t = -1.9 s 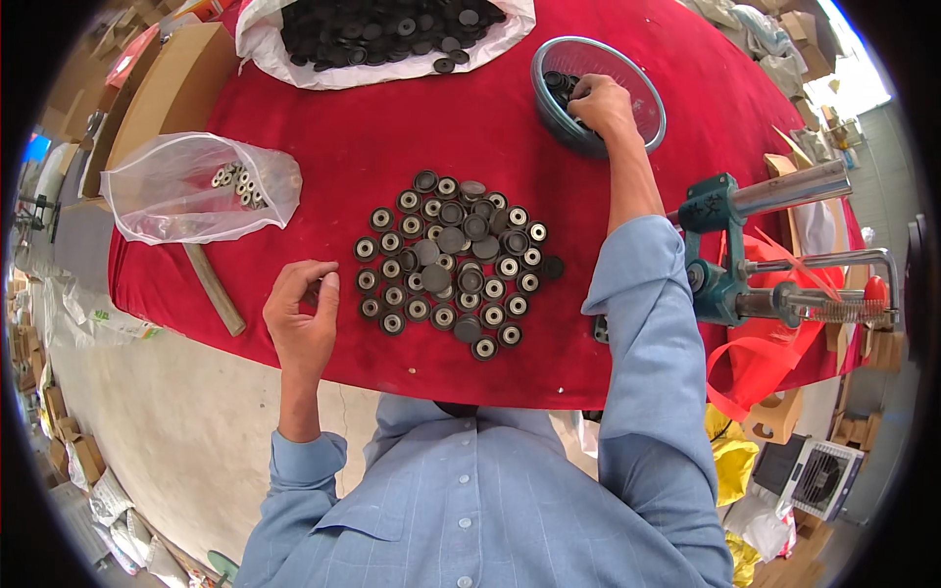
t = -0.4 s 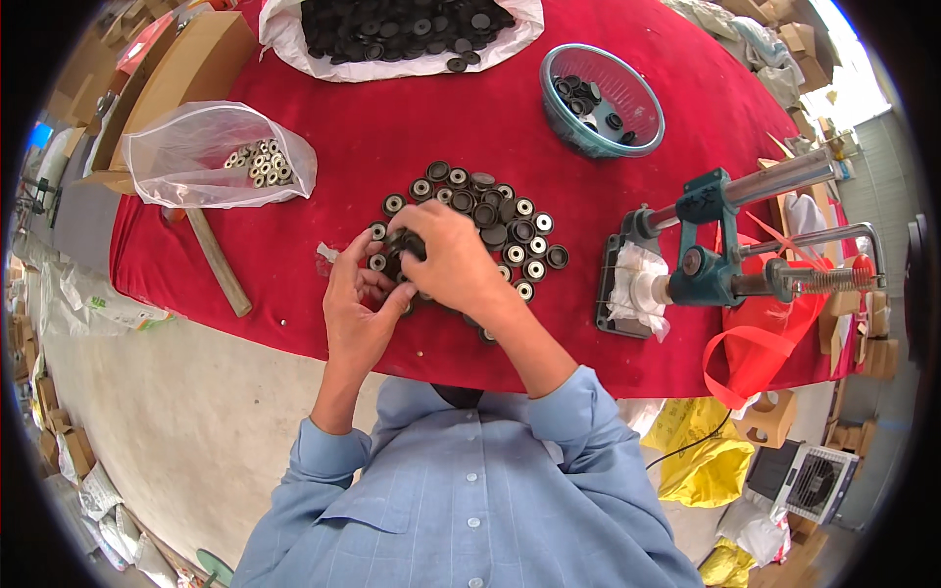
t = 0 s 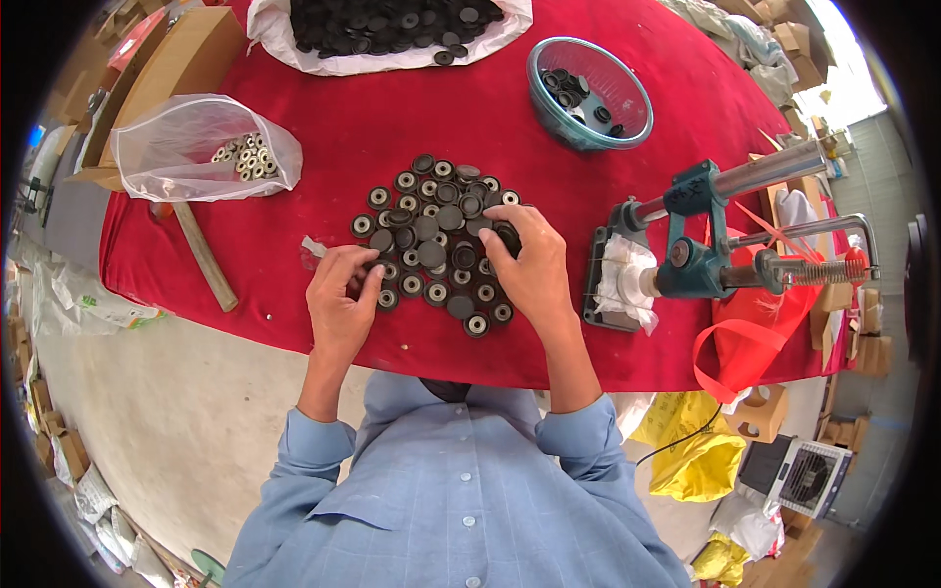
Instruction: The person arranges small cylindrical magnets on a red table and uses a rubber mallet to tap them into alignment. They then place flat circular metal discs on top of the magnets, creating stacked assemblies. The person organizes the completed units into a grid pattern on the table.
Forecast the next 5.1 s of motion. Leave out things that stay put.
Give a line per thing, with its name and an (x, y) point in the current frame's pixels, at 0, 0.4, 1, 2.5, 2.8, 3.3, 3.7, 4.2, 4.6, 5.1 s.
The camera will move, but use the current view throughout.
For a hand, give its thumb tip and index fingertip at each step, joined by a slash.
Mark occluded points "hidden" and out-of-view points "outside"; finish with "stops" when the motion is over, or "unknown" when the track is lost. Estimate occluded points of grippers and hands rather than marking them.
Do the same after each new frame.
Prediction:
black round cap: hidden (375, 268) (361, 296) (386, 293) (386, 296) hidden hidden hidden hidden hidden
black round cap: hidden hidden (555, 270) (473, 320) (472, 322) (475, 326) stops
black round cap: hidden hidden hidden hidden hidden (462, 278) (520, 306) (510, 302) (498, 311) (506, 310)
black round cap: hidden hidden (410, 296) (410, 296) (410, 296) (415, 300) (435, 294) (438, 291) (443, 298) hidden
left hand: (377, 270)/(373, 255) (372, 275)/(370, 260) (359, 304)/(356, 292) (382, 315)/(388, 298) (392, 317)/(392, 298) (410, 316)/(412, 298) (425, 308)/(430, 288) (430, 309)/(438, 290) (436, 316)/(440, 296) (443, 319)/(451, 294)
right hand: (481, 231)/(487, 211) (509, 231)/(505, 220) (541, 263)/(539, 250) (482, 337)/(474, 319) (479, 353)/(474, 330) (451, 323)/(452, 299) (517, 317)/(521, 294) (511, 311)/(513, 292) (507, 332)/(501, 313) (514, 335)/(504, 315)

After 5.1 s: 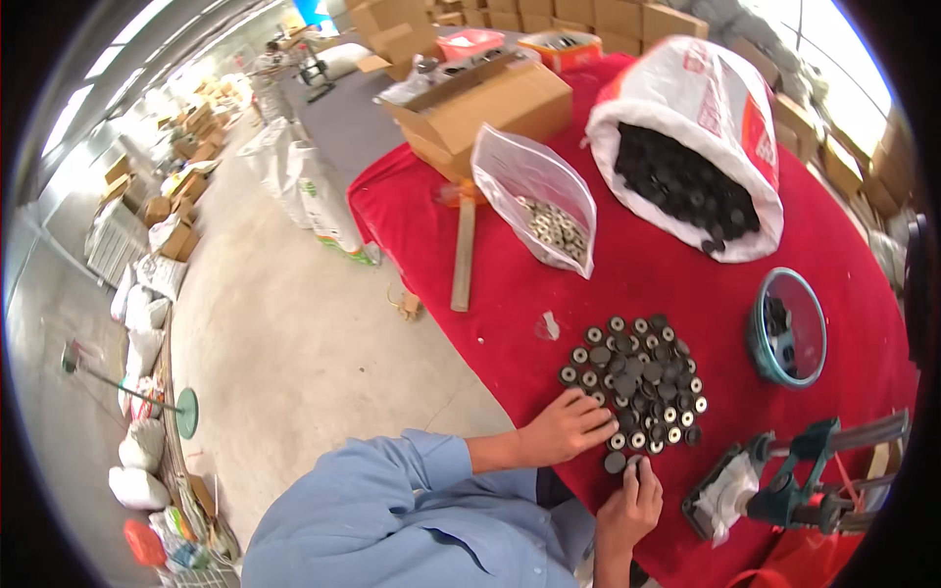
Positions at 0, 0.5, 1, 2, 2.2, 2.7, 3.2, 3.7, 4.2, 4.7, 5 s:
black round cap: hidden hidden hidden hidden hidden hidden hidden (583, 438) (581, 436) (606, 431) (613, 436)
left hand: (591, 440)/(612, 426) (588, 436)/(614, 423) (601, 434)/(620, 414) (602, 441)/(608, 427) (590, 441)/(595, 428) (574, 446)/(582, 434) (577, 446)/(586, 434) (574, 449)/(585, 436) (570, 447)/(582, 436) (591, 440)/(608, 432) (594, 447)/(616, 439)

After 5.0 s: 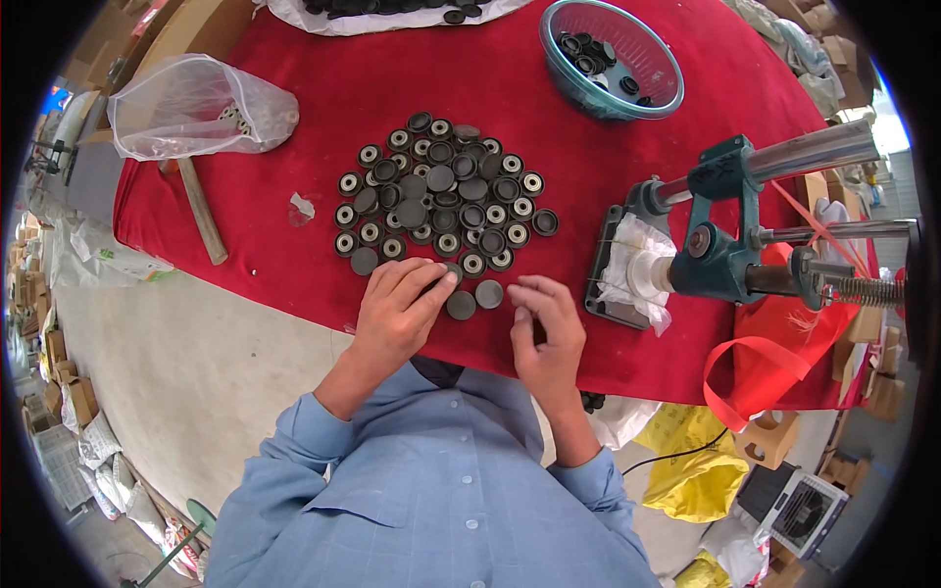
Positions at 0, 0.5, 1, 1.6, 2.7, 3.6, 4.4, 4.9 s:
black round cap: (493, 243) (494, 239) (516, 246) (501, 258) hidden hidden (505, 260) hidden
black round cap: hidden hidden hidden hidden hidden (420, 222) (416, 221) (319, 222)
left hand: (440, 296)/(453, 277) (433, 309)/(452, 289) (429, 312)/(454, 288) (418, 269)/(420, 237) (393, 270)/(398, 247) (384, 284)/(399, 251) (423, 243)/(423, 218) (335, 236)/(322, 216)
right hand: (519, 314)/(514, 289) (494, 254)/(503, 229) (523, 256)/(521, 237) (516, 288)/(504, 260) (473, 230)/(473, 200) (482, 275)/(478, 258) (484, 305)/(475, 273) (447, 248)/(458, 218)

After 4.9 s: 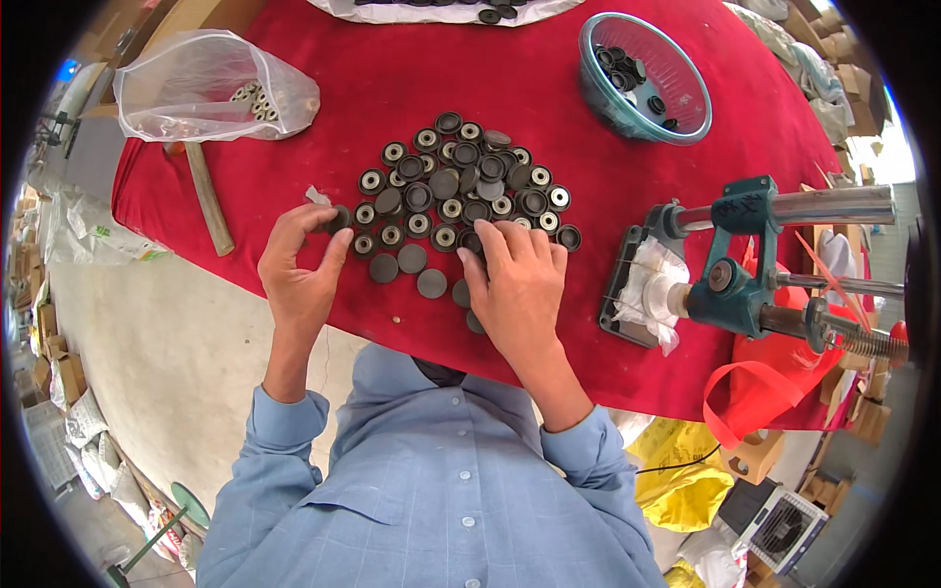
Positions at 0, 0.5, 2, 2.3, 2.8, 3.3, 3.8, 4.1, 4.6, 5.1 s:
black round cap: (335, 219) (361, 244) hidden (361, 245) stops
black round cap: hidden hidden hidden hidden (472, 215) (467, 244) (464, 248) (465, 250) (470, 260) (470, 260)
left hand: (351, 236)/(339, 214) (365, 262)/(367, 243) (388, 215)/(385, 193) (358, 226)/(356, 206) (368, 247)/(372, 216) (366, 248)/(370, 214) (436, 262)/(438, 231) (447, 259)/(452, 234) (360, 238)/(347, 214) (368, 232)/(363, 202)
right hand: (466, 255)/(480, 226) (459, 247)/(463, 226) (450, 275)/(443, 239) (490, 223)/(491, 196) (469, 222)/(477, 202) (479, 256)/(482, 246) (479, 286)/(471, 258) (480, 295)/(472, 262) (553, 236)/(565, 209) (558, 243)/(570, 219)

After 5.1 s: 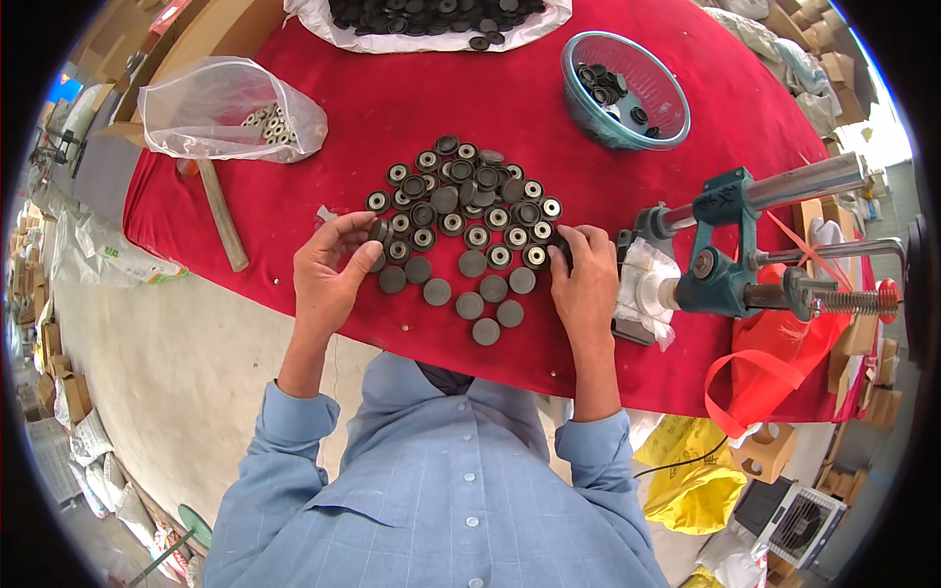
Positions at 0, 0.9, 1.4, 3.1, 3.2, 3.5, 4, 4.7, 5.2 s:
black round cap: (378, 231) (324, 224) stops
black round cap: (562, 251) (533, 251) (536, 258) stops
black round cap: hidden hidden (443, 200) (446, 201) (446, 200) (442, 198) (407, 201) (389, 248) (389, 249)
black round cap: hidden hidden hidden hidden hidden hidden (486, 192) (475, 234) (474, 239)
left hand: (376, 247)/(370, 218) (404, 264)/(405, 247) (468, 296)/(476, 270) (439, 224)/(443, 194) (439, 224)/(443, 194) (437, 220)/(437, 186) (405, 214)/(410, 189) (392, 262)/(395, 239) (387, 262)/(393, 242)
right hand: (553, 252)/(564, 228) (539, 272)/(537, 254) (543, 295)/(536, 265) (504, 294)/(498, 268) (504, 296)/(498, 269) (507, 292)/(499, 264) (489, 220)/(474, 185) (482, 249)/(479, 233) (475, 277)/(475, 256)

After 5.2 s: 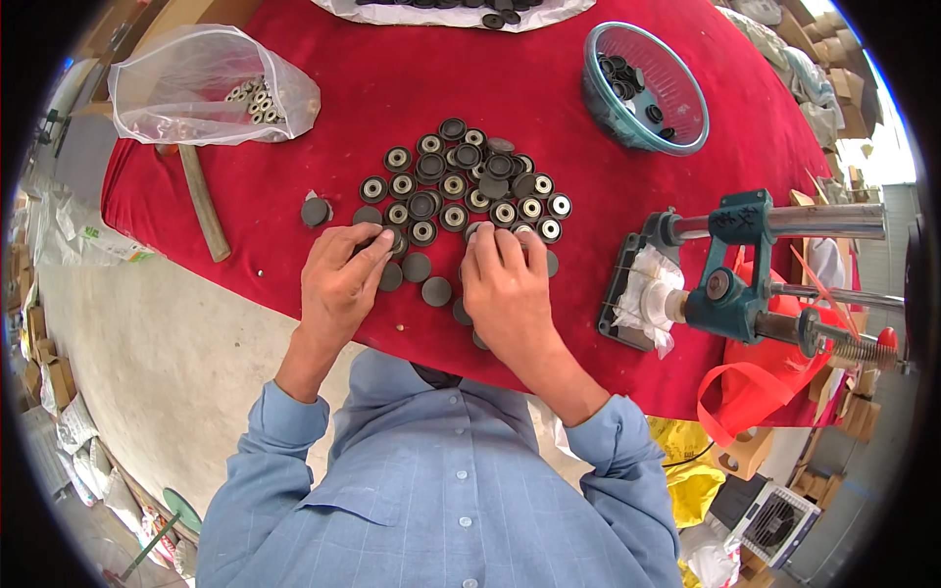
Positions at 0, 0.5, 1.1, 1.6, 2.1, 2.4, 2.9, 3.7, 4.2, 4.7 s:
black round cap: hidden hidden (436, 213) (421, 227) stops
black round cap: hidden hidden hidden hidden hidden (432, 165) (384, 179) (402, 218) stops
black round cap: hidden hidden hidden hidden hidden hidden (502, 172) (458, 212) (457, 222) (456, 224)
left hand: (381, 253)/(390, 233) (394, 275)/(397, 245) (398, 286)/(402, 253) (400, 288)/(404, 251) (398, 236)/(399, 198) (436, 189)/(435, 153) (387, 194)/(391, 164) (393, 255)/(402, 229) (388, 261)/(400, 232) (383, 258)/(399, 230)
right hand: (476, 273)/(476, 250) (484, 236)/(479, 211) (433, 224)/(435, 203) (433, 242)/(427, 229) (443, 270)/(427, 247) (486, 216)/(487, 187) (498, 181)/(506, 154) (465, 224)/(459, 205) (467, 259)/(457, 225) (491, 217)/(486, 194)

